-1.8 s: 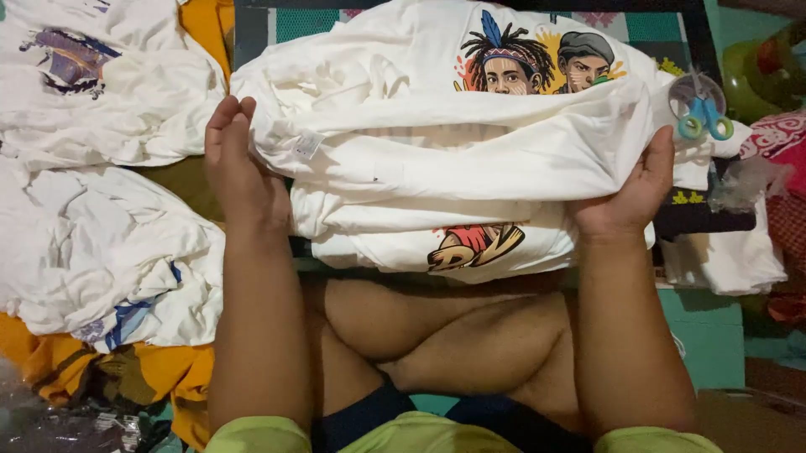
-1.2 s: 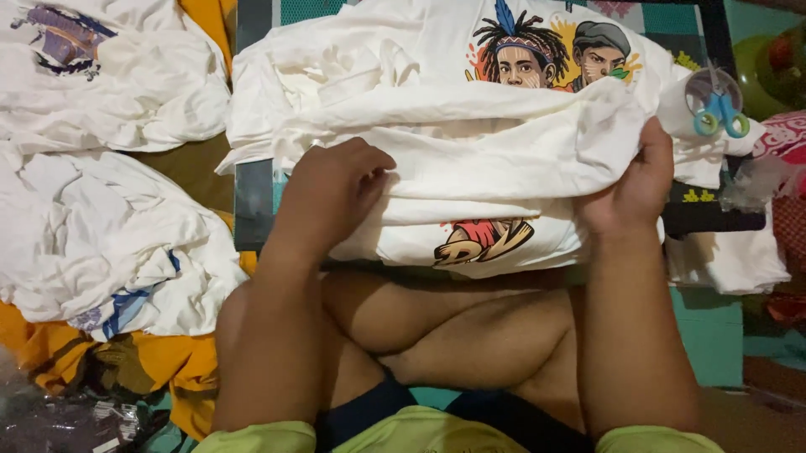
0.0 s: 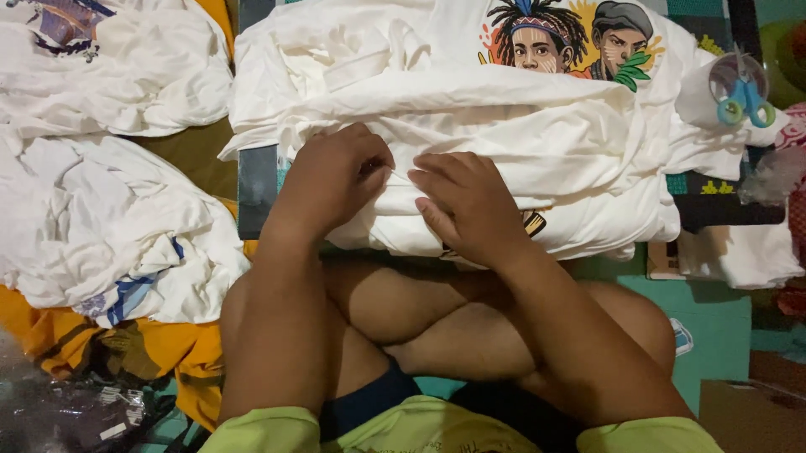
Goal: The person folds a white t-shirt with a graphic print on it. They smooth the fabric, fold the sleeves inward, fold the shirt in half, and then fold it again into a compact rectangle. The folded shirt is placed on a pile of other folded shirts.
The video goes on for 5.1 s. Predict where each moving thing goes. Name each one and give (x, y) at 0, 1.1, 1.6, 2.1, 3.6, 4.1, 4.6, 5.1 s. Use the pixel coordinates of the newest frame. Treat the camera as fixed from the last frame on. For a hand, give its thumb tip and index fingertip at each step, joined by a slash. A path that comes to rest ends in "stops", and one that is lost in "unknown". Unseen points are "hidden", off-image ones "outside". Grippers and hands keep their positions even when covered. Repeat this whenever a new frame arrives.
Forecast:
white t-shirt with PAPUAN print: (447, 132) (451, 130) (447, 129) (447, 129) (460, 130) (441, 160) (444, 191) (458, 182)
left hand: (385, 170)/(385, 168) (322, 133)/(289, 121) (267, 89)/(274, 107) (275, 81)/(281, 109) (291, 116)/(298, 101) (228, 227)/(237, 196) (294, 230)/(278, 252) (417, 236)/(406, 181)
right hand: (416, 200)/(409, 178) (421, 201)/(419, 184) (420, 201)/(419, 185) (419, 200)/(418, 184) (435, 187)/(421, 167) (587, 127)/(590, 115) (560, 191)/(561, 204) (550, 167)/(579, 109)

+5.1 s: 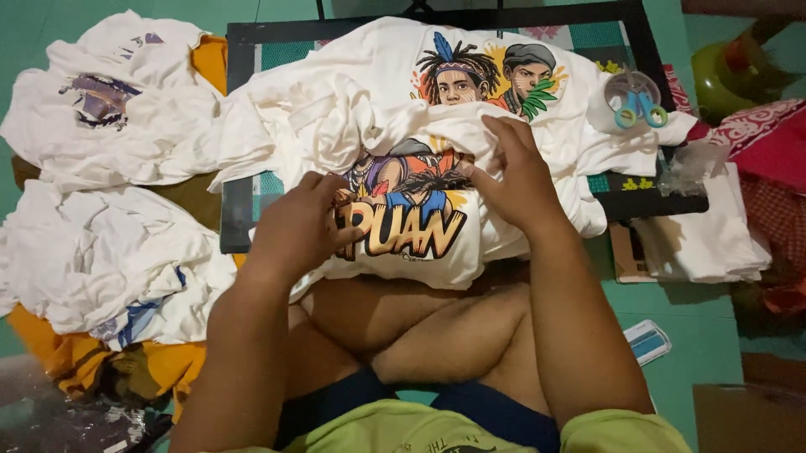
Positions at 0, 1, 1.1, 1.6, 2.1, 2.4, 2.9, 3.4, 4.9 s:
white t-shirt with PAPUAN print: (390, 189) (398, 192) (396, 197) (399, 196) (401, 214) (403, 174) (397, 183) (400, 161) (416, 158)
left hand: (357, 234)/(347, 191) (339, 98)/(332, 92) (353, 121)/(349, 107) (319, 122)/(330, 127) (285, 142)/(294, 130) (260, 69)/(274, 78) (259, 103)/(242, 80) (261, 66)/(269, 65) (315, 285)/(316, 252)
right hand: (469, 172)/(485, 124) (482, 150)/(494, 138) (479, 157)/(483, 141) (530, 135)/(514, 123) (538, 152)/(521, 154) (551, 91)/(550, 97) (540, 134)/(548, 113) (549, 64)/(558, 64) (547, 265)/(542, 240)

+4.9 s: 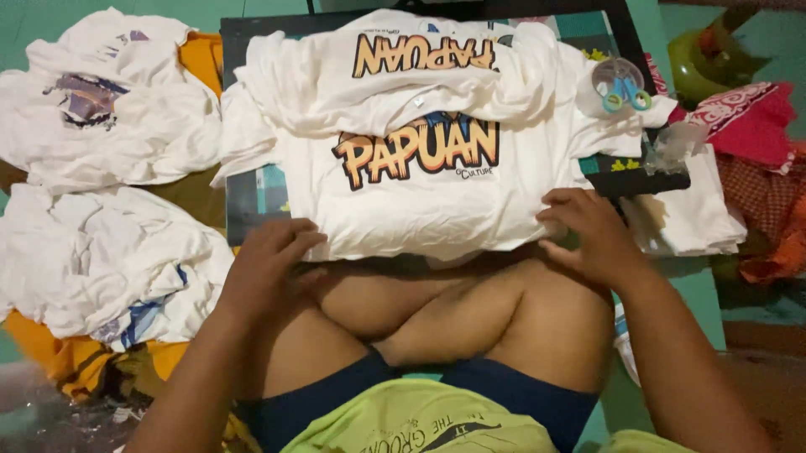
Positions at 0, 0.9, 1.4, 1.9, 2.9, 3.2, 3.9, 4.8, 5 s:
white t-shirt with PAPUAN print: (416, 145) (414, 149) (417, 145) (414, 152) (417, 168) (416, 171) (416, 173) (412, 161) (413, 146)
left hand: (321, 273)/(322, 239) (292, 259)/(285, 239) (341, 177)/(342, 146) (296, 78)/(304, 88) (292, 227)/(302, 212) (284, 250)/(293, 234) (317, 133)/(301, 110) (318, 79)/(320, 76) (312, 43)/(309, 48)
right hand: (543, 243)/(538, 219) (571, 222)/(560, 218) (520, 150)/(521, 140) (546, 82)/(544, 78) (559, 196)/(546, 191) (552, 249)/(558, 245) (553, 118)/(561, 112) (561, 49)/(560, 59) (566, 23)/(566, 26)

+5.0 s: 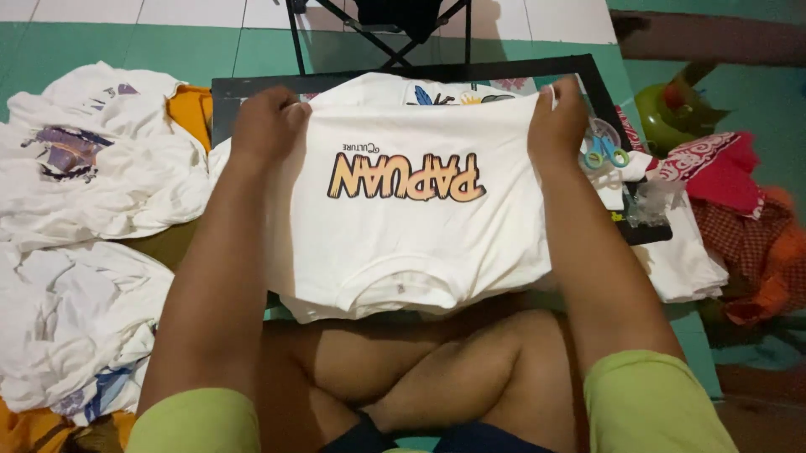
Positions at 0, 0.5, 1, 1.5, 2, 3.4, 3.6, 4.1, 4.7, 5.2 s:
white t-shirt with PAPUAN print: (405, 201) (407, 195) (407, 201) (418, 209) (420, 211) (419, 204) (421, 205) (422, 214) (421, 195) (417, 203)
left hand: (306, 107)/(302, 110) (293, 133)/(281, 116) (316, 269)/(309, 265) (316, 260)/(312, 245) (316, 317)/(312, 288) (321, 314)/(315, 294) (296, 300)/(293, 291) (306, 289)/(304, 255) (229, 227)/(230, 221) (245, 286)/(249, 261)
right hand: (547, 90)/(547, 93) (531, 121)/(537, 111) (500, 253)/(501, 250) (542, 177)/(542, 177) (556, 260)/(547, 242) (551, 249)/(552, 239) (557, 247)/(555, 241) (554, 248)/(553, 244) (571, 241)/(573, 236) (564, 252)/(560, 248)

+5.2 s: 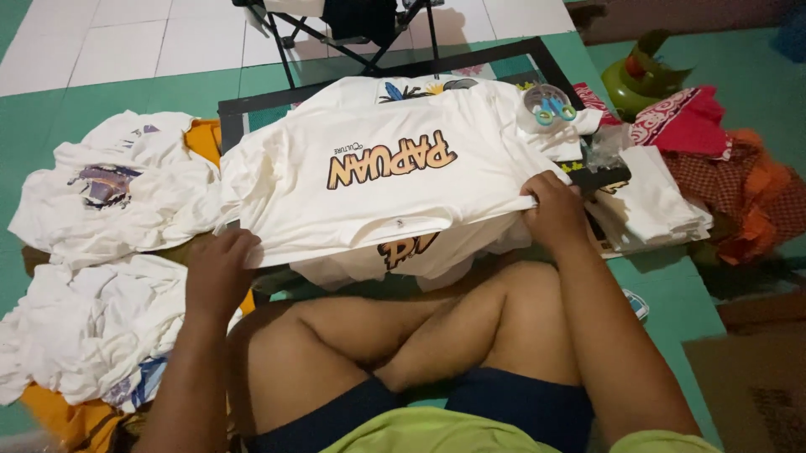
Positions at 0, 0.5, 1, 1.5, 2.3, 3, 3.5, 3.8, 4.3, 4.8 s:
left hand: (256, 266)/(257, 241) (283, 280)/(266, 248) (281, 246)/(282, 238) (263, 278)/(260, 270) (284, 140)/(268, 143) (236, 124)/(234, 132) (212, 181)/(210, 181) (194, 214)/(194, 210) (221, 176)/(217, 168) (261, 141)/(263, 142)
right hand: (530, 200)/(526, 197) (526, 206)/(519, 199) (515, 209)/(518, 202) (529, 189)/(533, 190) (480, 108)/(487, 95) (487, 105)/(488, 108) (482, 107)/(485, 110) (483, 108)/(485, 109) (481, 110)/(486, 110) (498, 105)/(499, 107)

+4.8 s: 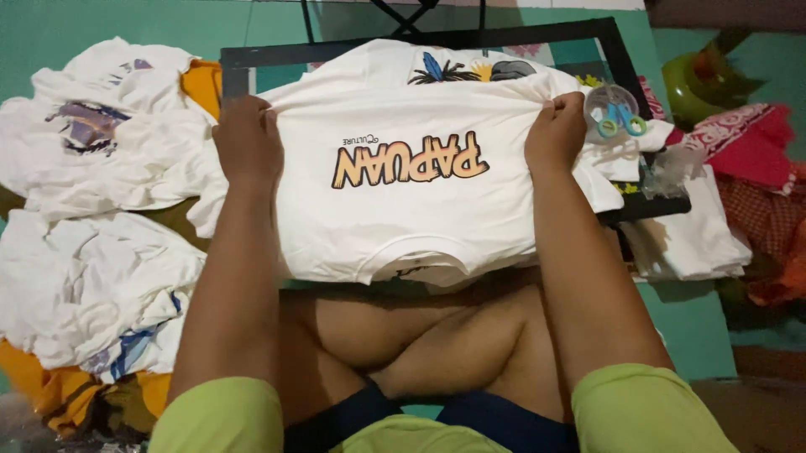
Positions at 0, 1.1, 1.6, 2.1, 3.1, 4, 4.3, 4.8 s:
left hand: (267, 109)/(268, 110) (266, 110)/(266, 119) (249, 101)/(252, 107) (263, 110)/(263, 106) (251, 130)/(255, 117) (240, 125)/(247, 125) (266, 127)/(261, 127) (268, 128)/(257, 105)
right hand: (554, 102)/(554, 105) (467, 117)/(444, 81) (529, 80)/(533, 76) (539, 89)/(539, 83) (535, 96)/(526, 108) (541, 95)/(529, 105) (540, 97)/(530, 104) (544, 99)/(537, 91)

